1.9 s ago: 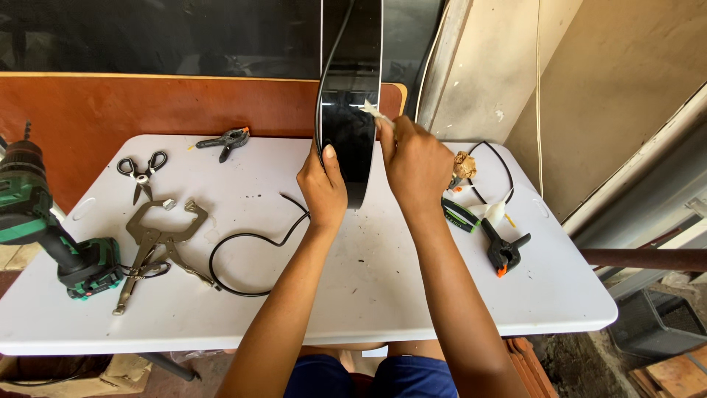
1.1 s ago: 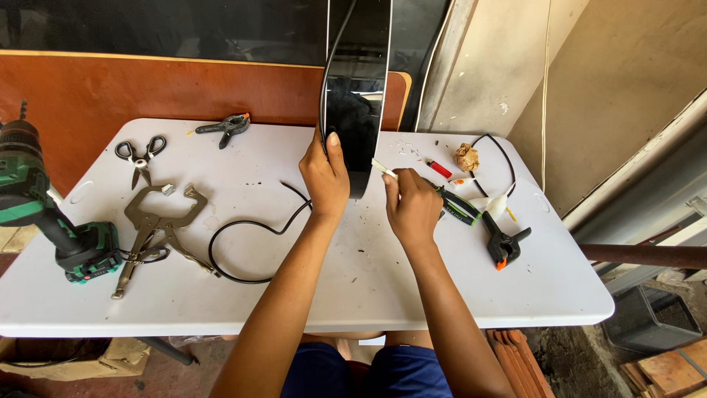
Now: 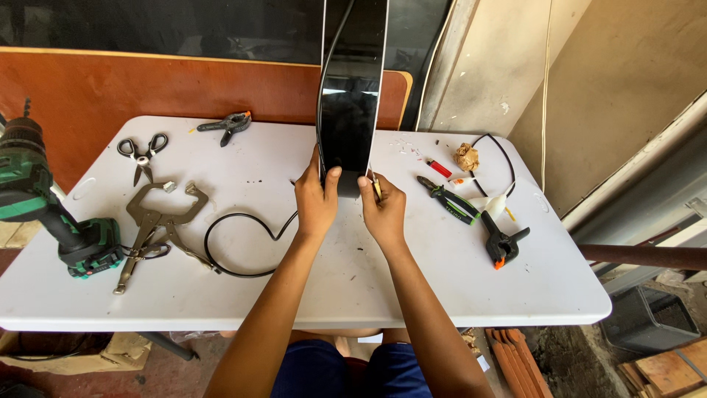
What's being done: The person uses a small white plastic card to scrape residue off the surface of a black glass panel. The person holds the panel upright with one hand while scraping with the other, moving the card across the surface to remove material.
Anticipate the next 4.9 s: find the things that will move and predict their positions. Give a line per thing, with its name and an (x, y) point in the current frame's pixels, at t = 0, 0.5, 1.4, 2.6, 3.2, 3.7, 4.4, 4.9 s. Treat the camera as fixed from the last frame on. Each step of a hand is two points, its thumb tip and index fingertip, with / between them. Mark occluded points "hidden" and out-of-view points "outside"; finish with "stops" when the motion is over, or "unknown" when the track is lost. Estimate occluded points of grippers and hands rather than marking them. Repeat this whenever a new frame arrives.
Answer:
glossy black curved panel with cord: (351, 94) (373, 98) (374, 101) (370, 99) (370, 95) (371, 100) stops
small white scraper blade: (377, 187) (406, 177) (399, 129) (396, 113) (394, 130) (398, 124) (399, 114) (399, 117)
left hand: (337, 163)/(319, 138) (359, 151)/(335, 128) (354, 114)/(338, 86) (349, 104)/(339, 85) (351, 104)/(340, 88) stops
right hand: (363, 179)/(361, 175) (393, 164)/(385, 173) (406, 139)/(407, 132) (396, 118)/(405, 120) (396, 138)/(403, 142) (398, 131)/(407, 137) (399, 121)/(409, 138) (403, 125)/(410, 145)

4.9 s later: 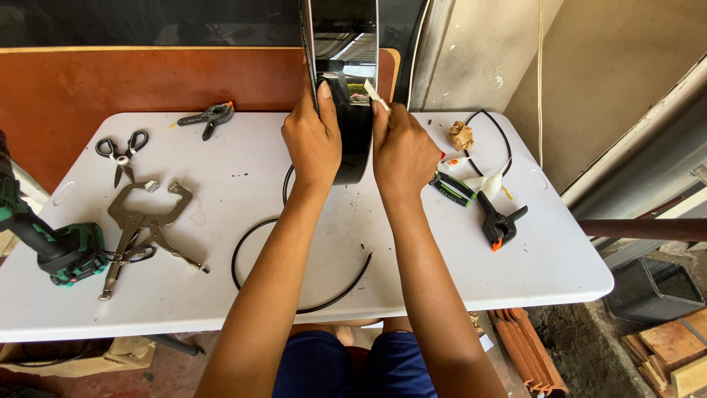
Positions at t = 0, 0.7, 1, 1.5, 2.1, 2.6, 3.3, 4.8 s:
small white scraper blade: (376, 95) (375, 89) (375, 88) (376, 75) (374, 72) (374, 74) (383, 44) (373, 92)
right hand: (379, 104)/(390, 126) (377, 100)/(393, 126) (378, 99)/(394, 125) (379, 87)/(395, 113) (377, 83)/(394, 114) (379, 83)/(395, 114) (387, 58)/(404, 92) (377, 101)/(391, 123)

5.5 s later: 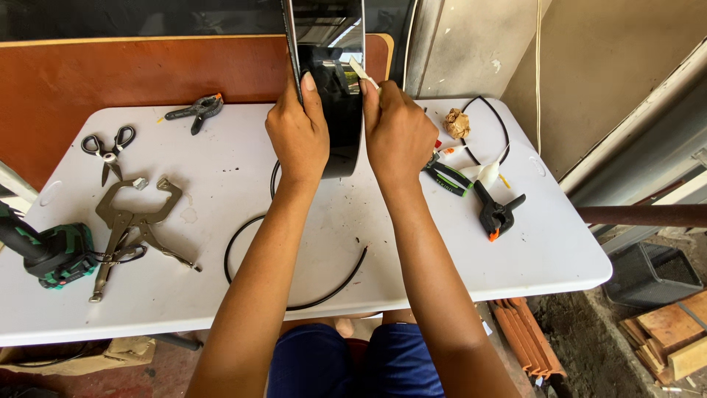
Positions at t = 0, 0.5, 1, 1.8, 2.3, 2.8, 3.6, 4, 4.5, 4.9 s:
glossy black curved panel with cord: (329, 80) (328, 78) (328, 76) (311, 72) (315, 57) (323, 40) (321, 47) (315, 51) (321, 59) (326, 67)
small white scraper blade: (361, 73) (360, 75) (360, 59) (362, 147) (360, 163) (365, 166) (364, 160) (359, 166) stops
left hand: (307, 81)/(296, 59) (306, 81)/(293, 56) (305, 83)/(290, 55) (296, 88)/(274, 63) (317, 127)/(275, 72) (337, 146)/(293, 99) (345, 166)/(295, 133) (342, 170)/(293, 139) (345, 169)/(299, 139) (346, 165)/(301, 136)
right hand: (366, 84)/(384, 108) (364, 87)/(382, 114) (365, 71)/(385, 104) (331, 158)/(345, 135) (347, 156)/(348, 143) (355, 163)/(352, 145) (356, 158)/(351, 144) (352, 168)/(349, 150) stops

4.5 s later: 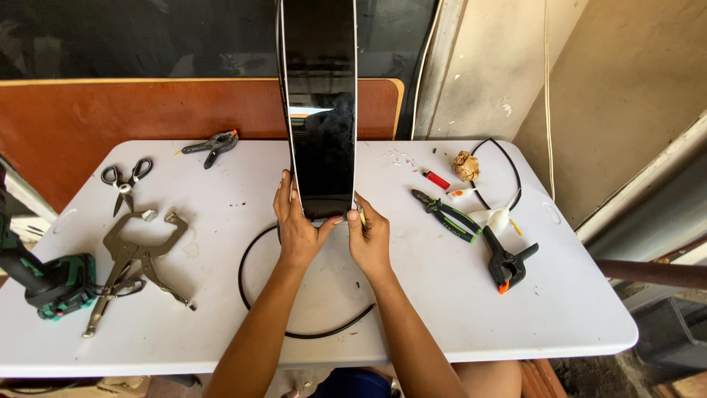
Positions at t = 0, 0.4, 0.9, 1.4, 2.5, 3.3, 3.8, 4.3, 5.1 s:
glossy black curved panel with cord: (321, 108) (327, 115) (323, 124) (323, 119) (313, 122) stops
small white scraper blade: (361, 214) (362, 214) (359, 215) (366, 213) (348, 174) (350, 176) (350, 168) (348, 150) (349, 141)
left hand: (343, 214)/(294, 185) (343, 210)/(297, 183) (338, 211)/(294, 173) (334, 204)/(290, 165) (313, 171)/(279, 136) stops
right hand: (353, 209)/(350, 190) (353, 209)/(349, 193) (349, 211)/(344, 199) (354, 206)/(349, 196) (351, 181)/(356, 170) (352, 182)/(360, 177) (351, 174)/(361, 169) (350, 159)/(362, 157) (353, 149)/(364, 150)

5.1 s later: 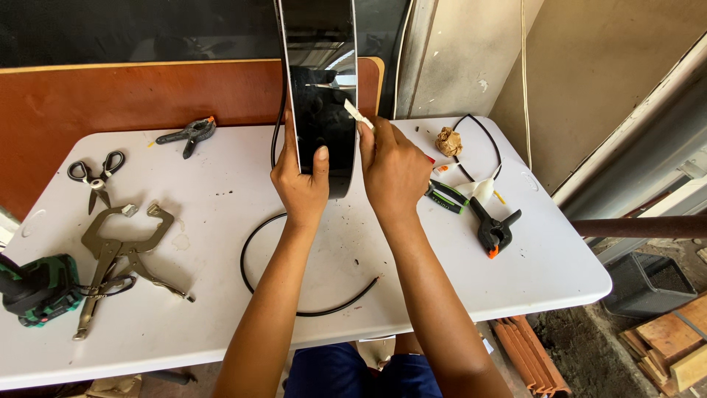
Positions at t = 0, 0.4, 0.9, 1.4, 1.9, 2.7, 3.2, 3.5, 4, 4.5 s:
small white scraper blade: (358, 115) (358, 112) (355, 101) (359, 153) (358, 144) (361, 132) (358, 124) (358, 128) (358, 110) (357, 109)
right hand: (363, 122)/(372, 124) (363, 123)/(372, 123) (358, 112)/(369, 115) (363, 158)/(367, 155) (362, 151)/(368, 148) (364, 139)/(373, 138) (363, 131)/(371, 132) (363, 136)/(370, 136) (361, 120)/(371, 124) (363, 120)/(373, 124)

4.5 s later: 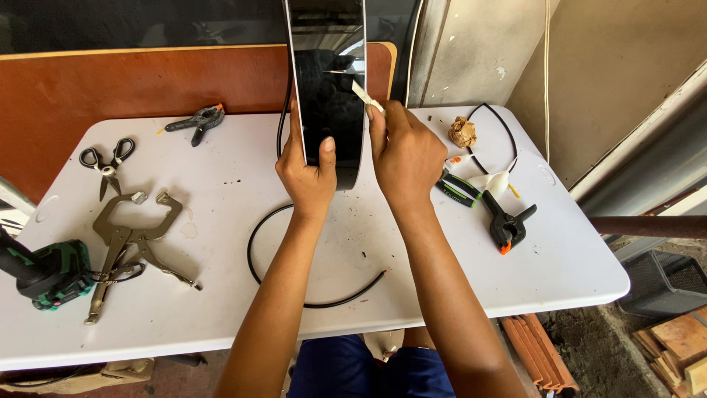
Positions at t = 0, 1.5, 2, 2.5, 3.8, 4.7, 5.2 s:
small white scraper blade: (366, 96) (378, 177) (386, 153) (373, 139) (371, 127) stops
left hand: (327, 139)/(293, 105) (318, 159)/(296, 126) (323, 116)/(295, 83) (331, 127)/(298, 84) (324, 125)/(296, 85) stops
right hand: (372, 108)/(382, 113) (363, 168)/(358, 183) (373, 139)/(357, 124) (386, 148)/(372, 135) (372, 134)/(380, 136) (375, 136)/(383, 139) (369, 136)/(378, 141)

